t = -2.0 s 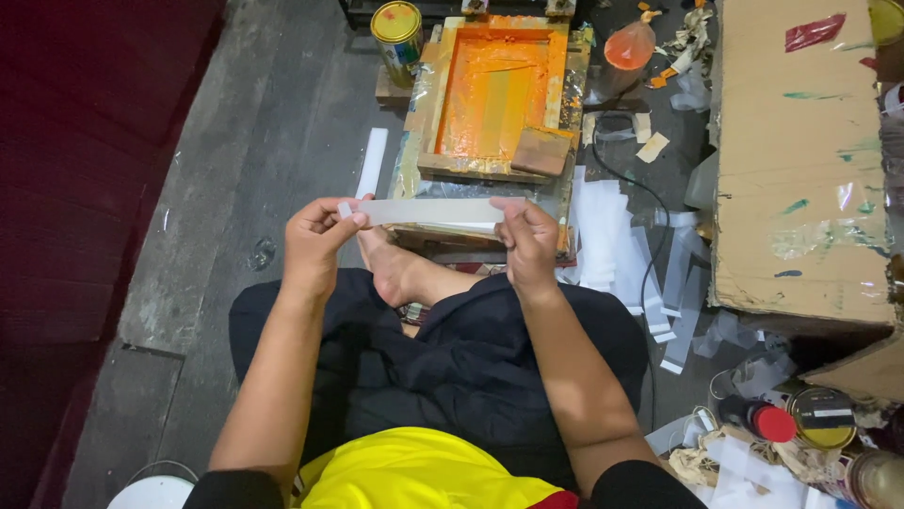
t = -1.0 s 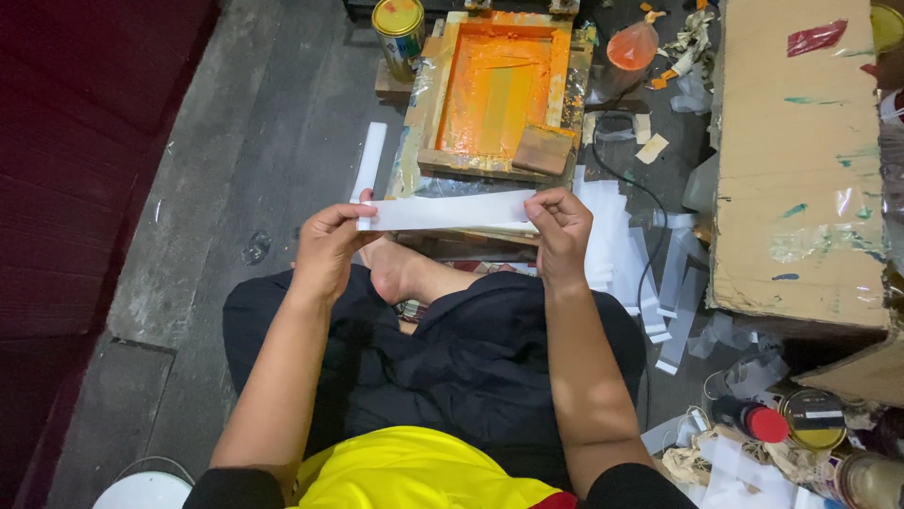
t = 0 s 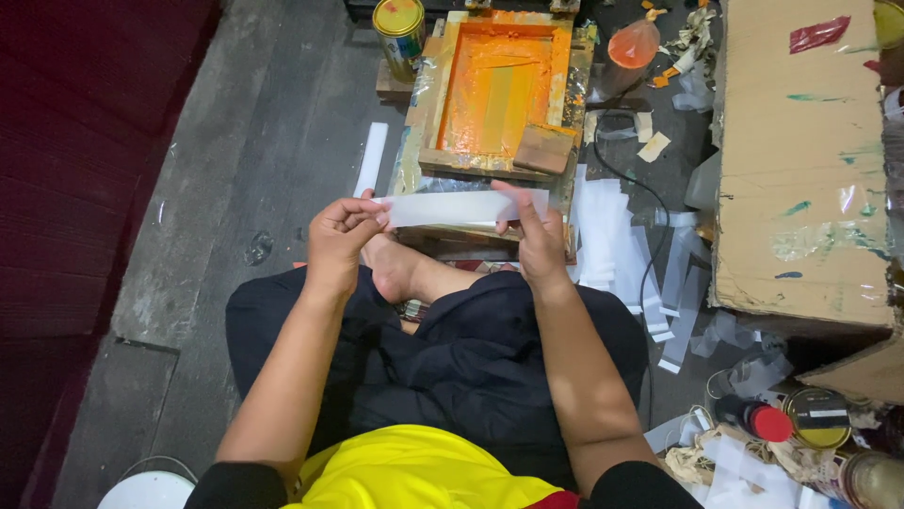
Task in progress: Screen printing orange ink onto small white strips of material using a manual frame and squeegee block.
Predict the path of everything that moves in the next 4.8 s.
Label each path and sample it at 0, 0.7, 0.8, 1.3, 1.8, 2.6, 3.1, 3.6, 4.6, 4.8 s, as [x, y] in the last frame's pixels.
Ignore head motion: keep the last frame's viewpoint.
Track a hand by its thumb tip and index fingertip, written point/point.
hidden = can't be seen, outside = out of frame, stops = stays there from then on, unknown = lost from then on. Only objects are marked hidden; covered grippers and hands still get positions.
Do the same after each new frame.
translucent white strip: [460, 208] [432, 212] [433, 217] [436, 216] [446, 204] [481, 215] [525, 239] [476, 219] [457, 215] [464, 226]
left hand: [387, 218]/[378, 203] [416, 218]/[429, 175] [443, 212]/[450, 178] [476, 193]/[472, 192] [390, 185]/[416, 161] [410, 204]/[370, 186] [459, 214]/[491, 233] [413, 198]/[372, 184] [399, 243]/[403, 230] [430, 272]/[430, 258]
right hand: [524, 194]/[499, 182] [498, 205]/[481, 184] [491, 208]/[475, 186] [492, 208]/[488, 178] [516, 202]/[510, 175] [502, 210]/[488, 181] [470, 229]/[452, 205] [497, 210]/[481, 192] [514, 185]/[516, 177] [500, 174]/[497, 164]

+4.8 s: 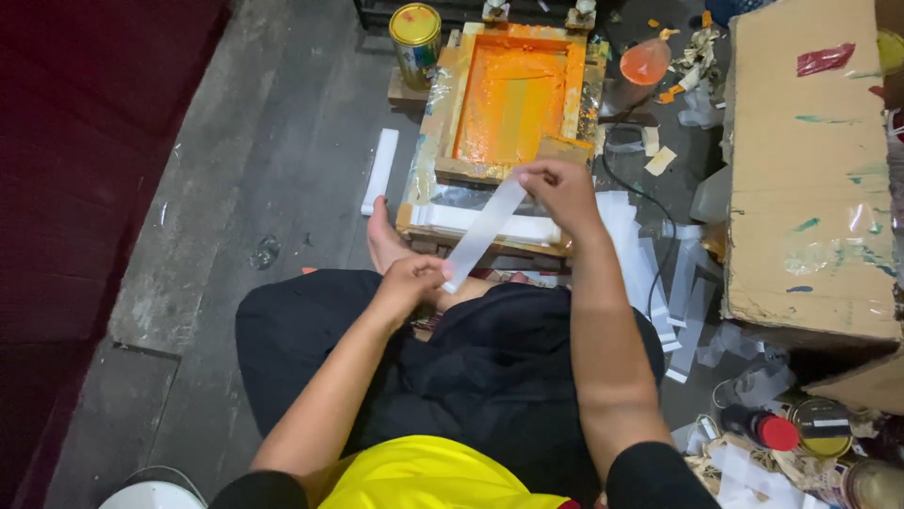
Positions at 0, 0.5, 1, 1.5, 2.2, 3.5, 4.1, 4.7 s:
translucent white strip: [483, 232] [474, 209] [481, 205] [495, 200] [497, 192] [499, 168] stops
wooden screen frame with orange ink: [516, 105] [516, 105] [515, 97] [514, 78] [518, 43] [527, 44] stops
wooden squeegee block: [562, 153] [562, 153] [557, 152] [563, 130] [576, 90] [579, 85] stops
left hand: [448, 277]/[447, 263] [455, 265]/[457, 254] [469, 257]/[473, 247] [480, 262]/[478, 252] [492, 242]/[489, 231] [516, 224]/[493, 192] stops
right hand: [522, 182]/[518, 171] [529, 200]/[534, 150] [534, 198]/[530, 150] [534, 182]/[535, 136] [533, 141]/[559, 110] [545, 144]/[561, 110] stops

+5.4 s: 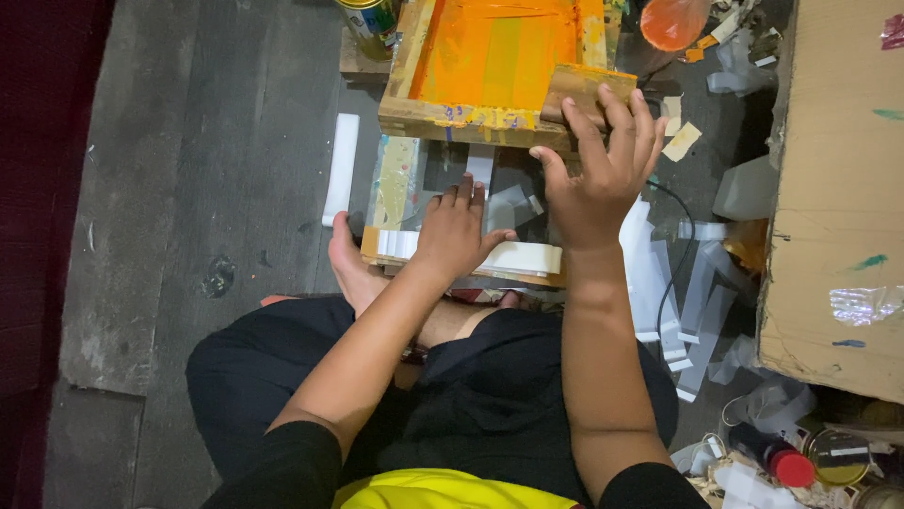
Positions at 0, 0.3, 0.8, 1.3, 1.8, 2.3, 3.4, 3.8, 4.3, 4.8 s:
translucent white strip: [480, 167] [479, 166] [479, 166] [480, 167] [472, 197] stops
wooden screen frame with orange ink: [497, 48] [496, 48] [498, 48] [497, 48] [491, 60] [499, 77] [493, 82] [498, 87] stops
wooden squeegee block: [588, 95] [588, 95] [589, 94] [589, 94] [574, 115] [554, 160] [552, 164] stops
left hand: [513, 228]/[475, 185] [513, 229]/[473, 185] [515, 229]/[473, 190] [514, 230]/[474, 189] [437, 190]/[396, 169] [446, 187]/[404, 118] [440, 179]/[408, 129] stops
right hand: [541, 146]/[564, 106] [540, 146]/[565, 106] [541, 142]/[566, 104] [543, 145]/[567, 104] [527, 165]/[561, 105] [526, 192]/[531, 130] [524, 210]/[541, 122] stops

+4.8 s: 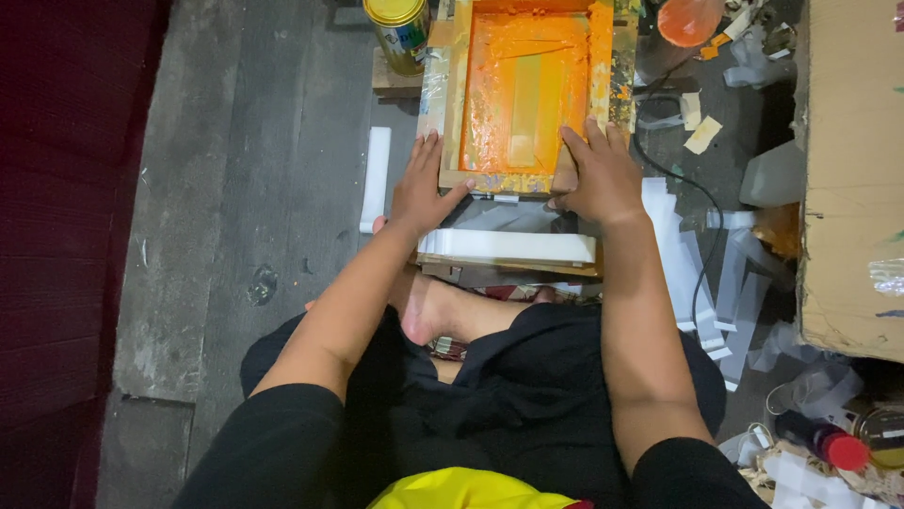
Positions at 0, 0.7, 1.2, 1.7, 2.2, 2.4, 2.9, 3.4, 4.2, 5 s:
wooden squeegee block: [576, 165] [576, 167] [577, 167] [578, 167] [577, 169] [576, 170] [576, 169] [571, 177] [534, 99] [529, 144]
left hand: [474, 180]/[440, 138] [481, 193]/[442, 140] [481, 192]/[442, 139] [484, 198]/[443, 137] [484, 196]/[445, 137] [484, 197]/[445, 137] [484, 198]/[445, 138] [487, 196]/[447, 136] [478, 202]/[440, 137] [477, 197]/[441, 135]
right hand: [558, 205]/[565, 129] [561, 206]/[565, 129] [561, 205]/[566, 129] [559, 206]/[566, 130] [560, 208]/[566, 132] [560, 208]/[566, 131] [561, 205]/[567, 130] [578, 196]/[564, 159] [542, 110]/[523, 78] [525, 165]/[513, 137]

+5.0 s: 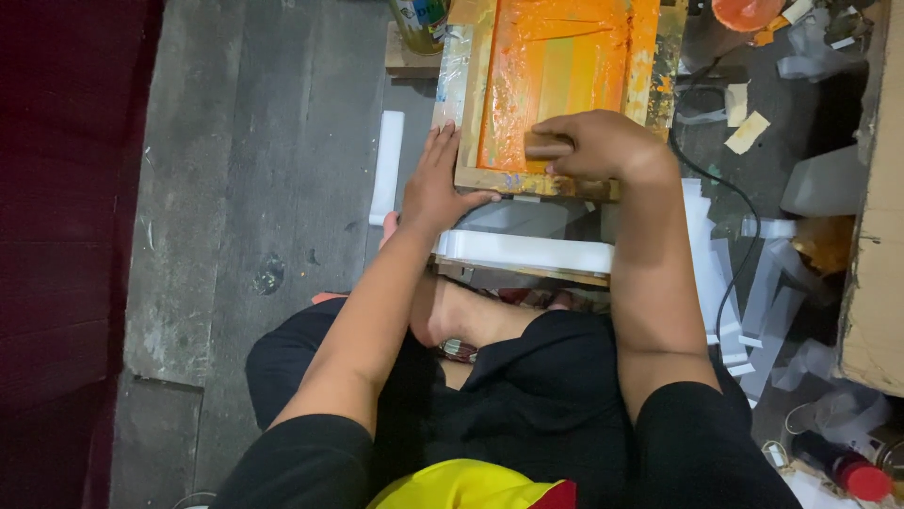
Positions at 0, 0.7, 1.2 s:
wooden squeegee block: [558, 144] [562, 100] [563, 112]
right hand: [552, 169]/[540, 135] [573, 117]/[548, 89] [561, 127]/[562, 120]

